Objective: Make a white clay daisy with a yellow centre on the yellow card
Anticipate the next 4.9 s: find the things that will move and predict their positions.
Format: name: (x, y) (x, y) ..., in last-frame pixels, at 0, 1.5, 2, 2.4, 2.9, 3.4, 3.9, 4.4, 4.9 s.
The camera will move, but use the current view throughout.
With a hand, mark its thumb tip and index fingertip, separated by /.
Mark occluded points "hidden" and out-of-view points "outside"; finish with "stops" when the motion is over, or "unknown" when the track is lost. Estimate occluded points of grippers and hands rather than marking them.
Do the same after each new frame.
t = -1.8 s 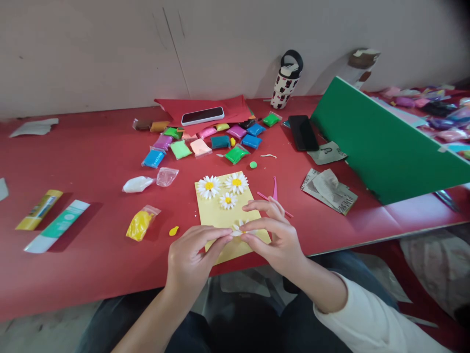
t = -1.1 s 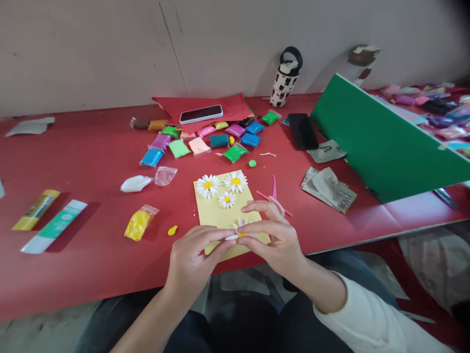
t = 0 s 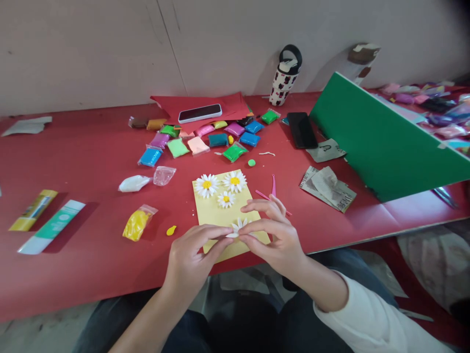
white clay petal: (232, 235) (236, 230) (240, 223) (241, 224) (240, 223) (240, 223) (240, 224) hidden hidden
left hand: (231, 237)/(232, 234) (233, 230)/(234, 231) (237, 221)/(239, 223) (237, 221)/(240, 222) (236, 221)/(239, 222) (236, 220)/(239, 220) (234, 217)/(239, 218) (221, 208)/(230, 204) (168, 228)/(169, 216)
right hand: (242, 232)/(239, 235) (268, 204)/(259, 203) (271, 206)/(264, 207) (270, 207)/(263, 208) (270, 209)/(260, 211) (252, 226)/(246, 231) (252, 227)/(251, 235) (262, 212)/(255, 215) (250, 205)/(244, 208)

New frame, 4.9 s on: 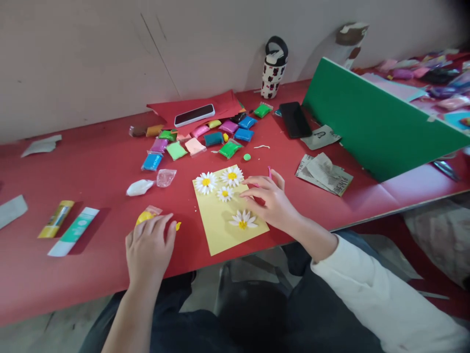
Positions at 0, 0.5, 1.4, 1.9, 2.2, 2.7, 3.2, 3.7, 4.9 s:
small yellow clay lump: (178, 226) (201, 229) (206, 219) (235, 215) (226, 215) (216, 220) (222, 222) stops
left hand: (173, 225)/(173, 214) (198, 232)/(197, 230) (204, 222)/(205, 218) (236, 217)/(237, 219) (226, 214)/(228, 215) (217, 221)/(220, 217) (222, 223)/(224, 220) (219, 224)/(221, 220) (219, 226)/(221, 222)
right hand: (246, 197)/(240, 201) (229, 221)/(224, 222) (227, 224)/(219, 223) (238, 217)/(237, 219) (246, 206)/(245, 212) (245, 223)/(249, 223) (240, 223)/(240, 225) (244, 225)/(243, 227) (253, 233)/(254, 237)

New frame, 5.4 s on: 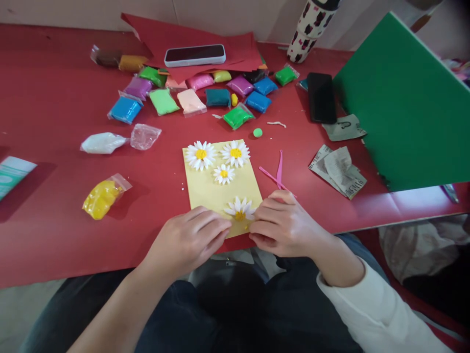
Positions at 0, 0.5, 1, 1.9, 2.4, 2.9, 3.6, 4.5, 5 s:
small yellow clay lump: (209, 208) (207, 205) (208, 207) (218, 210) (224, 220) (211, 205) (211, 205) (150, 191) hidden
left hand: (222, 229)/(227, 227) (209, 209)/(212, 206) (210, 211)/(213, 208) (219, 215)/(219, 208) (223, 215)/(221, 217) (213, 208)/(211, 207) (213, 207)/(211, 206) (156, 198)/(153, 188) (154, 209)/(139, 187)
right hand: (251, 231)/(256, 233) (254, 220)/(255, 226) (244, 210)/(243, 214) (242, 206)/(236, 208) (249, 206)/(245, 212) (245, 212)/(245, 215) (245, 216)/(246, 220) (253, 183)/(247, 184) (240, 215)/(243, 213)

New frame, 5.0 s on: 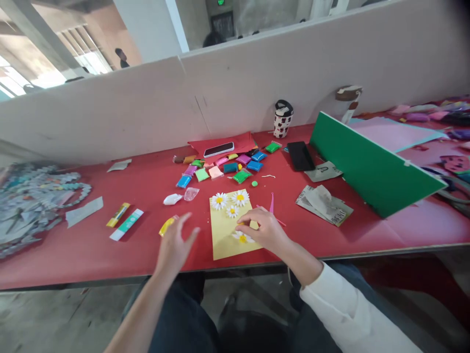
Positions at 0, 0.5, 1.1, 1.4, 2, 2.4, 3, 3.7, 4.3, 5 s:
bag of yellow clay: (167, 226) (194, 234) (215, 237) (207, 243) (171, 228) stops
thin straight pink sculpting tool: (271, 213) (271, 213) (271, 213) (271, 213) (273, 211) (274, 204) (263, 222) (260, 229) (256, 227) (260, 225)
left hand: (196, 229)/(190, 218) (198, 235)/(196, 227) (224, 237)/(220, 236) (212, 239)/(211, 241) (217, 228)/(221, 222) (222, 226)/(225, 224) (225, 229)/(224, 227) (224, 229)/(224, 228) (220, 226)/(222, 226) (222, 227)/(223, 226)
right hand: (234, 227)/(238, 228) (229, 244)/(217, 242) (223, 238)/(224, 241) (230, 236)/(224, 240) (275, 215)/(277, 217) (263, 208)/(266, 209) (253, 226)/(251, 228) (252, 232)/(249, 235) (248, 230)/(245, 229) (253, 226)/(248, 231)

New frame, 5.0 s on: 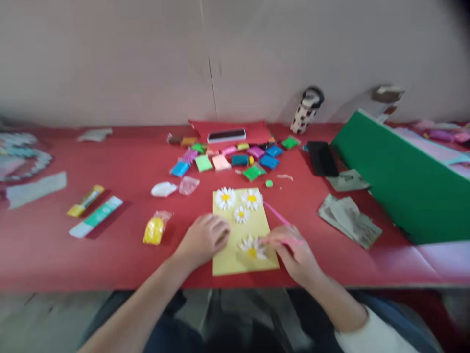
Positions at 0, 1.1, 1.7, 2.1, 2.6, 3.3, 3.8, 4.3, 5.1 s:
thin straight pink sculpting tool: (283, 241) (283, 245) (281, 245) (288, 241) (287, 244) (284, 246) (288, 246) (288, 249) (284, 250)
left hand: (226, 232)/(227, 232) (236, 240)/(230, 232) (235, 241)/(230, 232) (235, 240)/(230, 231) (249, 255)/(246, 244) (248, 251)/(246, 248) stops
right hand: (272, 240)/(265, 246) (272, 243)/(265, 248) (271, 243)/(265, 248) (278, 239)/(271, 248) (275, 243)/(270, 252) stops

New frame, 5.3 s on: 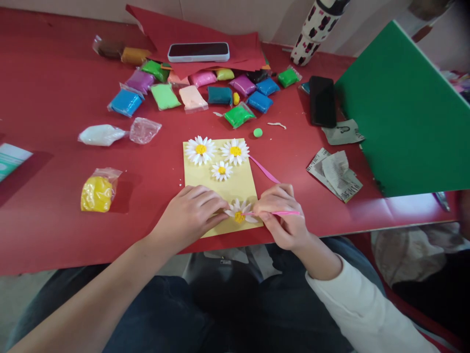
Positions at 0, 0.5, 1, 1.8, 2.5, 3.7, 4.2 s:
thin straight pink sculpting tool: (277, 213) (277, 219) (271, 224) (270, 211) (276, 207) (281, 206) (274, 206)
right hand: (261, 212)/(254, 219) (259, 217)/(256, 226) (257, 221)/(255, 228) (260, 209)/(254, 219) (263, 207)/(256, 216) (267, 205)/(262, 216) (262, 205)/(257, 216)

